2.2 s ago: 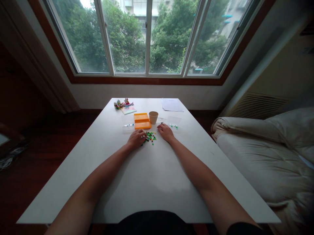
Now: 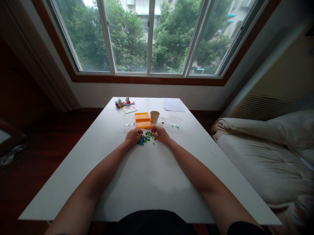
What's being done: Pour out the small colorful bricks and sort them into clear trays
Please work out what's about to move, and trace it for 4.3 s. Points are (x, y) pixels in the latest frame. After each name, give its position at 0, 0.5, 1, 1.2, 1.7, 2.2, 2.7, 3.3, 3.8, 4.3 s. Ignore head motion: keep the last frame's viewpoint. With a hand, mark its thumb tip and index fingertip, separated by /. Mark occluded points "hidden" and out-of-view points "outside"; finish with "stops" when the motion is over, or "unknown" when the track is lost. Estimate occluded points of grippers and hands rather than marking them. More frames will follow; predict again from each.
left hand: (142, 134)/(142, 135) (142, 134)/(142, 135) (142, 133)/(143, 134) (142, 133)/(142, 135) (141, 133)/(142, 134) (141, 133)/(142, 134) (141, 133)/(142, 134) (130, 128)/(129, 126) stops
right hand: (153, 133)/(152, 133) (158, 120)/(156, 119) (162, 115)/(160, 114) (163, 123)/(161, 122) (164, 124)/(162, 124) (164, 123)/(162, 120) (156, 118)/(156, 118) (157, 121)/(157, 122) stops

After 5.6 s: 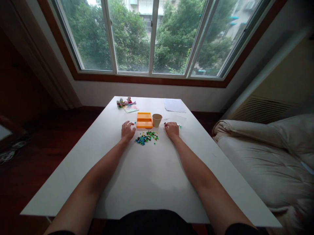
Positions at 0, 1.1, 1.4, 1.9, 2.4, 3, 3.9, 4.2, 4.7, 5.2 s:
right hand: (167, 127)/(166, 127) (166, 126)/(163, 127) (166, 126)/(164, 127) (175, 126)/(175, 125) (175, 125)/(175, 126) (173, 124)/(173, 125) (144, 141)/(142, 140) (143, 141)/(141, 141) (144, 141)/(143, 140) (147, 140)/(144, 140)

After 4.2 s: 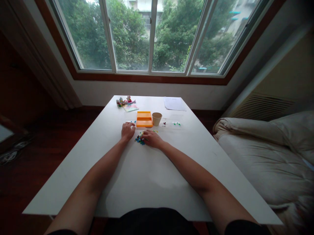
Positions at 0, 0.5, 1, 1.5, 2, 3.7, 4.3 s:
left hand: (134, 127)/(135, 126) (135, 127)/(137, 128) (136, 127)/(137, 129) (136, 127)/(137, 128) (136, 127)/(137, 129) (136, 128)/(137, 129) (138, 134)/(139, 134)
right hand: (143, 140)/(141, 140) (144, 140)/(143, 140) (147, 139)/(143, 139) (144, 140)/(143, 140) (146, 136)/(144, 136) (157, 118)/(155, 120) (156, 127)/(153, 127)

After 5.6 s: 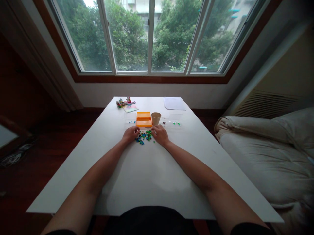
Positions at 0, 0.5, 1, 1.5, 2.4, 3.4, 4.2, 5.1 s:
left hand: (140, 131)/(140, 132) (148, 141)/(150, 133) (145, 136)/(147, 133) (146, 134)/(149, 131) (140, 130)/(141, 131) (138, 133)/(139, 132) (136, 127)/(136, 127) (134, 126)/(136, 124)
right hand: (153, 130)/(151, 131) (153, 132)/(150, 131) (151, 134)/(148, 130) (150, 135)/(147, 129) (149, 139)/(147, 131) (149, 136)/(147, 131) stops

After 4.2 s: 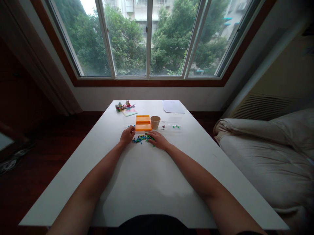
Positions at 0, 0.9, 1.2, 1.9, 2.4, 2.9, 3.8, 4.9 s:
left hand: (135, 132)/(135, 131) (133, 130)/(136, 128) (132, 130)/(134, 125) (132, 130)/(130, 124) (132, 130)/(130, 124) (133, 131)/(133, 126) stops
right hand: (149, 140)/(146, 134) (149, 141)/(146, 135) (149, 141)/(146, 134) (149, 140)/(146, 134) (156, 134)/(154, 133) (155, 136)/(153, 136) (155, 134)/(154, 134) (165, 126)/(164, 126)

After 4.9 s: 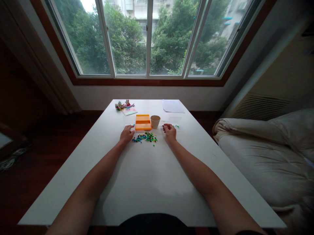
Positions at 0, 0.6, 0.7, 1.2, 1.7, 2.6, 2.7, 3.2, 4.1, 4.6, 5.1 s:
left hand: (134, 131)/(135, 127) (134, 131)/(135, 127) (134, 131)/(135, 127) (134, 131)/(135, 128) (134, 131)/(135, 127) (136, 134)/(138, 134) (136, 135)/(137, 135) (134, 140)/(134, 139) (136, 137)/(137, 136) (134, 132)/(134, 131) (132, 132)/(134, 130)

